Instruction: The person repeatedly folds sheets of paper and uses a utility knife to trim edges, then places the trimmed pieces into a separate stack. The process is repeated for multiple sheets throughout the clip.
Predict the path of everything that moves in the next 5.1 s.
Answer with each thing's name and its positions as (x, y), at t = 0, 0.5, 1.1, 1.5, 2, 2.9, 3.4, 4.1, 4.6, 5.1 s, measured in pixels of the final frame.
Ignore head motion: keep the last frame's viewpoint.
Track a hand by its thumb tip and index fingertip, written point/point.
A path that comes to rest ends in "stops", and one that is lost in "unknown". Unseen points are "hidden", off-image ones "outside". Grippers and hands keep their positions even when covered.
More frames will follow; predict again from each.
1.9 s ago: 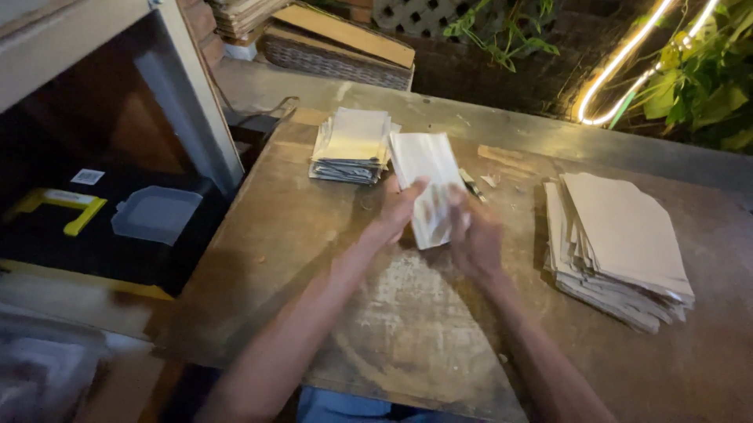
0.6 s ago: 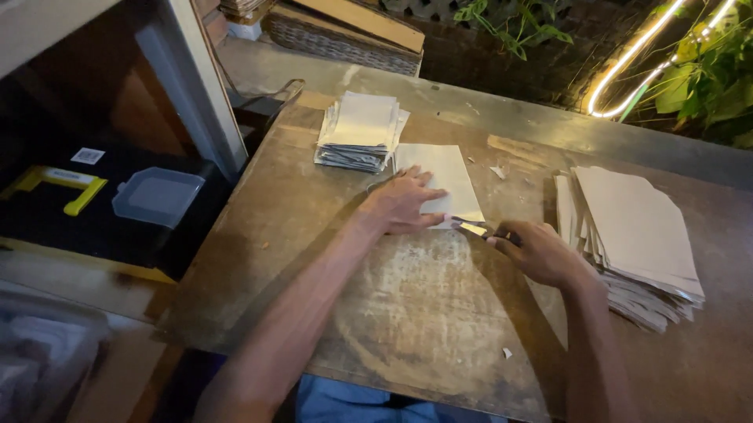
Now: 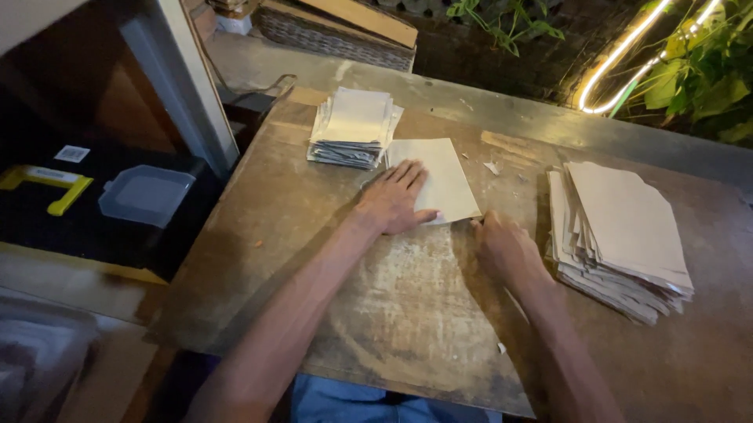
utility knife: (478, 223) (475, 221) (480, 216) (480, 216) (480, 211) (481, 237) (481, 222) (475, 211) (468, 195) (491, 228)
white folded paper sheet: (433, 181) (432, 179) (432, 180) (431, 181) (431, 179) (427, 205) stops
left hand: (436, 213)/(423, 168) (437, 212)/(422, 166) (438, 211)/(422, 166) (438, 211)/(423, 165) (439, 212)/(422, 163) (450, 235)/(433, 174) (453, 242)/(419, 162) (456, 242)/(419, 161) (455, 241)/(418, 162) (437, 213)/(426, 169)
right hand: (476, 225)/(488, 229) (470, 227)/(483, 231) (474, 221)/(489, 221) (474, 220)/(488, 222) (478, 215)/(489, 213) (475, 242)/(487, 234) (474, 240)/(491, 233) (477, 220)/(483, 216) (473, 206)/(483, 208) (497, 233)/(494, 227)

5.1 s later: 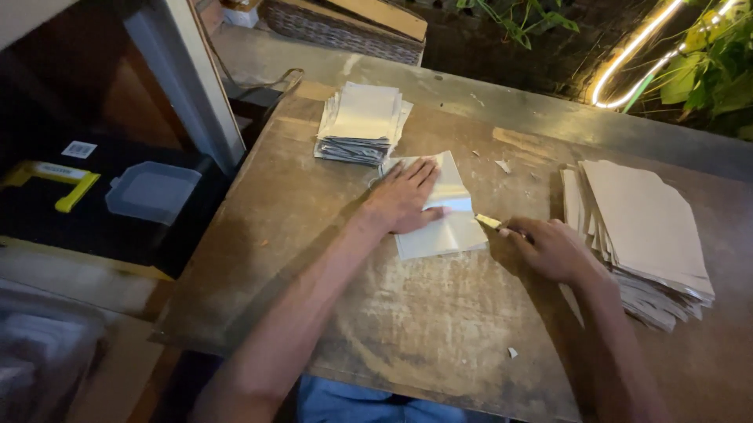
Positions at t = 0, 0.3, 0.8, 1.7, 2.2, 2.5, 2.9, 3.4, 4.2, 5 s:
utility knife: (501, 228) (500, 223) (486, 206) (474, 190) (470, 180) (465, 175) (465, 170) (483, 159) (504, 181) hidden
white folded paper sheet: (435, 206) (435, 204) (434, 205) (434, 206) (435, 205) (436, 204) (435, 206) (436, 205) (420, 166) (478, 154)
left hand: (446, 212)/(435, 166) (443, 206)/(435, 167) (441, 202)/(435, 167) (443, 212)/(428, 162) (445, 212)/(428, 162) (444, 211)/(428, 161) (445, 212)/(429, 163) (444, 210)/(427, 162) (454, 207)/(432, 154) (438, 150)/(413, 112)
right hand: (508, 233)/(504, 227) (506, 229)/(506, 224) (495, 216)/(498, 211) (473, 196)/(480, 195) (468, 186)/(478, 184) (466, 181)/(472, 179) (463, 177)/(468, 174) (478, 165)/(487, 166) (466, 208)/(472, 194) (510, 176)/(523, 156)

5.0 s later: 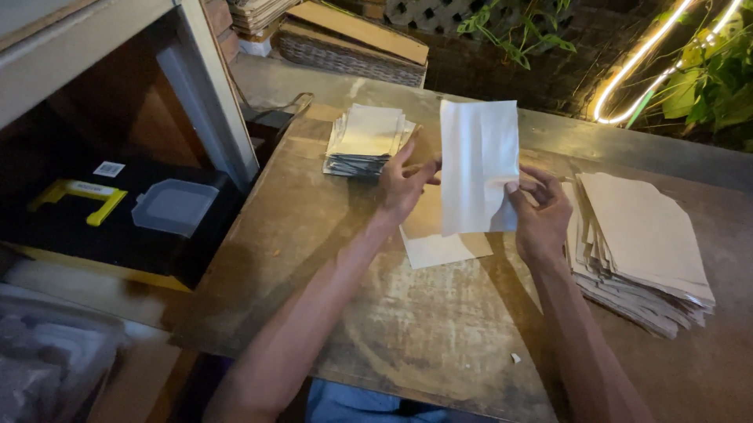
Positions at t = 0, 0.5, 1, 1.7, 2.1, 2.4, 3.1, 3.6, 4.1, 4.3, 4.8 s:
white folded paper sheet: (479, 167) (468, 169) (460, 205) (463, 224) (469, 204) (470, 202) (480, 220) (475, 223) (474, 225) (477, 224) (479, 216)
left hand: (441, 164)/(417, 129) (445, 175)/(398, 114) (441, 178)/(449, 163) (460, 207)/(460, 181) (466, 191)/(464, 191) (460, 181)/(453, 185) (473, 188)/(461, 201) (463, 180)/(459, 192) (455, 182)/(454, 188) (466, 189)/(457, 194) (469, 184)/(456, 188)
right hand: (510, 187)/(522, 168) (504, 188)/(537, 154) (498, 194)/(495, 177) (498, 188)/(505, 187) (497, 188)/(503, 175) (507, 186)/(503, 179) (511, 184)/(512, 203) (501, 185)/(505, 203) (516, 183)/(507, 199) (519, 178)/(514, 191) (527, 179)/(519, 196)

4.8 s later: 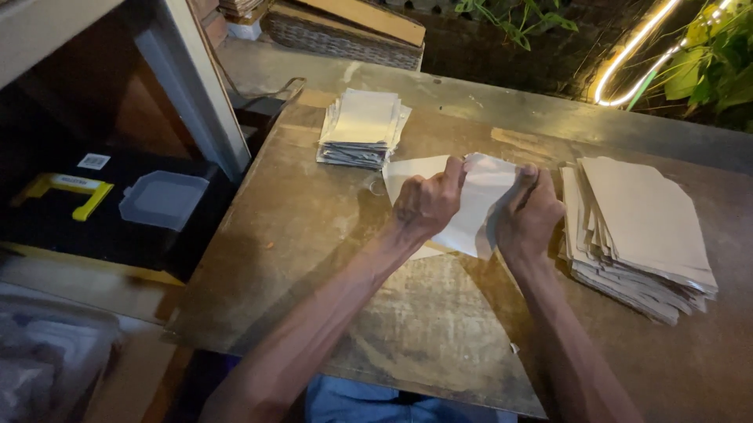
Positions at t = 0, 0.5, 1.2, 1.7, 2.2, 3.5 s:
white folded paper sheet: (478, 204) (489, 200) (494, 196) (469, 241) (474, 213) hidden
left hand: (468, 172)/(453, 176) (463, 177)/(460, 176) (469, 171)/(468, 168) (478, 204)/(472, 201) (442, 186)/(442, 174) (454, 207)/(449, 192)
right hand: (527, 165)/(519, 183) (542, 163)/(528, 176) (550, 165)/(536, 189) (486, 195)/(488, 200) (508, 179)/(508, 191) (531, 208)/(533, 209)

